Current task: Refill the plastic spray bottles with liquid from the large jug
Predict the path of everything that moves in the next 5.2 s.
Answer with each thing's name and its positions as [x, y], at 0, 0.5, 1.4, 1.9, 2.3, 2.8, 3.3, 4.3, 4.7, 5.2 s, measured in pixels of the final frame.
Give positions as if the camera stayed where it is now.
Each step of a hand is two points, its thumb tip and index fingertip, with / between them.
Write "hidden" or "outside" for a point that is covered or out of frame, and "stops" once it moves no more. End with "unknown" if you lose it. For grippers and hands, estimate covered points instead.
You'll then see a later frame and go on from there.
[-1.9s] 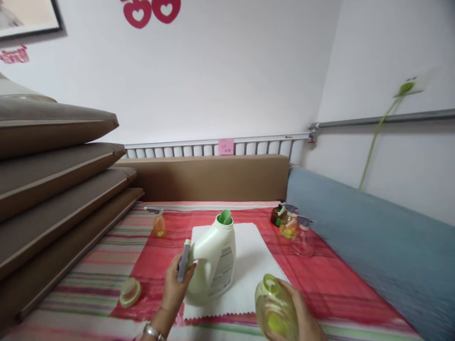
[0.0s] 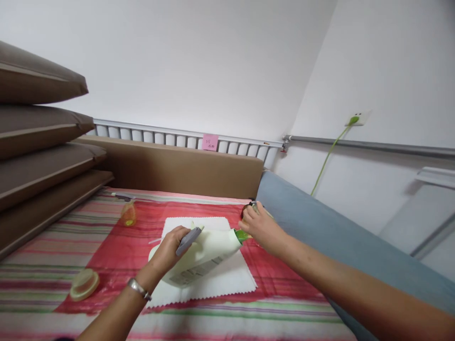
large white detergent jug with green spout: [201, 256] [194, 256] [184, 237] [188, 241] stops
yellow-green clear spray bottle: [259, 216] [256, 215] [241, 272] [222, 298] [193, 321] [177, 322] [173, 314] [177, 309] [175, 333] [161, 312]
gray spray head with pale green trigger: [188, 241] [182, 241] [148, 234] [152, 237] [89, 228] [100, 240] [140, 256] [149, 249] [156, 254] [127, 240]
left hand: [188, 243]/[195, 241] [183, 244]/[188, 239] [162, 238]/[157, 231] [165, 241]/[161, 234] [117, 230]/[118, 219] [129, 244]/[130, 229] [160, 266]/[167, 250] [167, 261]/[174, 253] [176, 276]/[177, 288] [144, 246]/[149, 259]
right hand: [253, 231]/[244, 225] [246, 229]/[237, 224] [239, 284]/[243, 253] [222, 313]/[225, 272] outside/[195, 290] outside/[182, 287] outside/[177, 281] outside/[179, 274] outside/[178, 291] outside/[175, 280]

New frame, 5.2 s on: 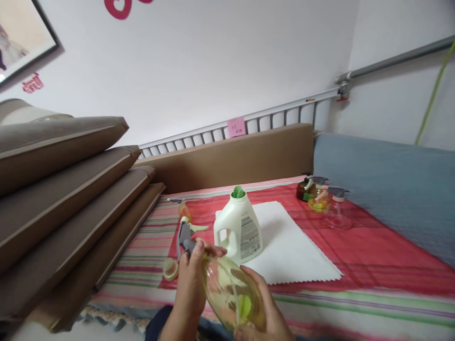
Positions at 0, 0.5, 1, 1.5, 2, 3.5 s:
yellow-green clear spray bottle: [232, 294] [229, 301] [234, 301] [230, 302] [231, 305] [237, 306]
gray spray head with pale green trigger: [186, 235] [182, 237] [186, 237] [184, 241] [184, 243] [191, 245]
left hand: [201, 239]/[209, 249] [200, 241]/[206, 252] [205, 248]/[209, 260] [204, 246]/[209, 256] [201, 248]/[209, 257] [210, 250]/[215, 260]
right hand: [246, 330]/[238, 267] [252, 284]/[224, 280] [254, 273]/[220, 298] [249, 307]/[224, 279] [255, 309]/[220, 284] [258, 302]/[223, 291]

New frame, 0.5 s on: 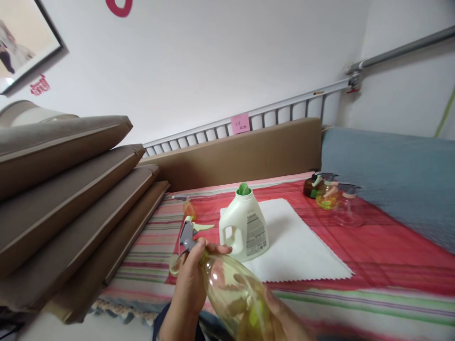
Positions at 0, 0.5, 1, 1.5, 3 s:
yellow-green clear spray bottle: [237, 297] [241, 298] [238, 298] [239, 301] [245, 303]
gray spray head with pale green trigger: [188, 234] [192, 234] [190, 237] [190, 239] [198, 242]
left hand: [206, 238]/[212, 249] [212, 245]/[216, 256] [211, 243]/[215, 253] [208, 245]/[216, 254] [217, 247]/[222, 257]
right hand: [260, 282]/[231, 277] [261, 270]/[227, 295] [258, 304]/[231, 275] [263, 306]/[227, 280] [266, 300]/[230, 287]

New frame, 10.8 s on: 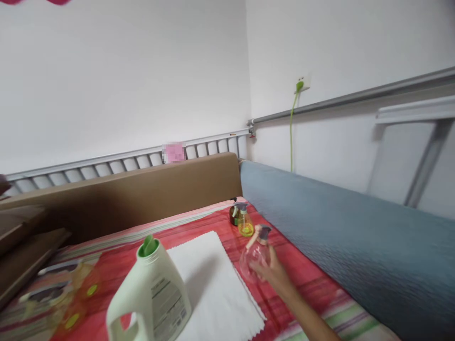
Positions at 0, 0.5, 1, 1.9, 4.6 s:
pink clear spray bottle: [255, 262] [219, 333] hidden hidden outside
gray spray head with pink trigger: [263, 234] [213, 292] hidden hidden hidden

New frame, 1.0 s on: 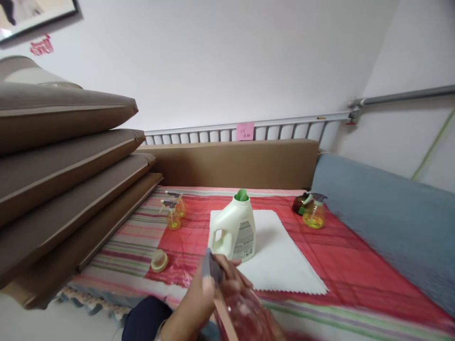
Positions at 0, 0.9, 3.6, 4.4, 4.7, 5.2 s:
large white detergent jug with green spout: [235, 230] [235, 230] hidden [244, 250] stops
pink clear spray bottle: [245, 317] [256, 328] [315, 305] [334, 233] [332, 226] [332, 219]
gray spray head with pink trigger: [211, 271] [202, 281] hidden [222, 232] stops

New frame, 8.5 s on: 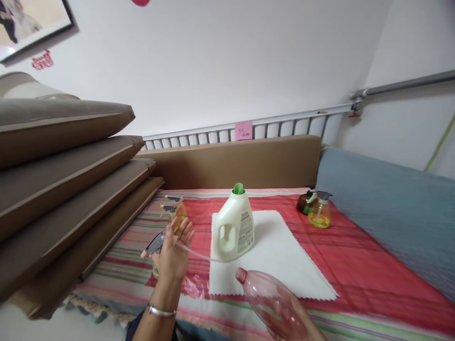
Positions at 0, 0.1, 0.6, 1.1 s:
pink clear spray bottle: [272, 302] [266, 299] [243, 289] [250, 292]
gray spray head with pink trigger: [155, 244] [153, 246] [177, 258] [170, 263]
left hand: [170, 224]/[179, 219] [168, 225]/[177, 220] [187, 238]/[202, 230] [187, 242]/[198, 230]
right hand: [289, 301]/[273, 287] [287, 297]/[270, 285] [263, 283]/[256, 269] [268, 289]/[267, 273]

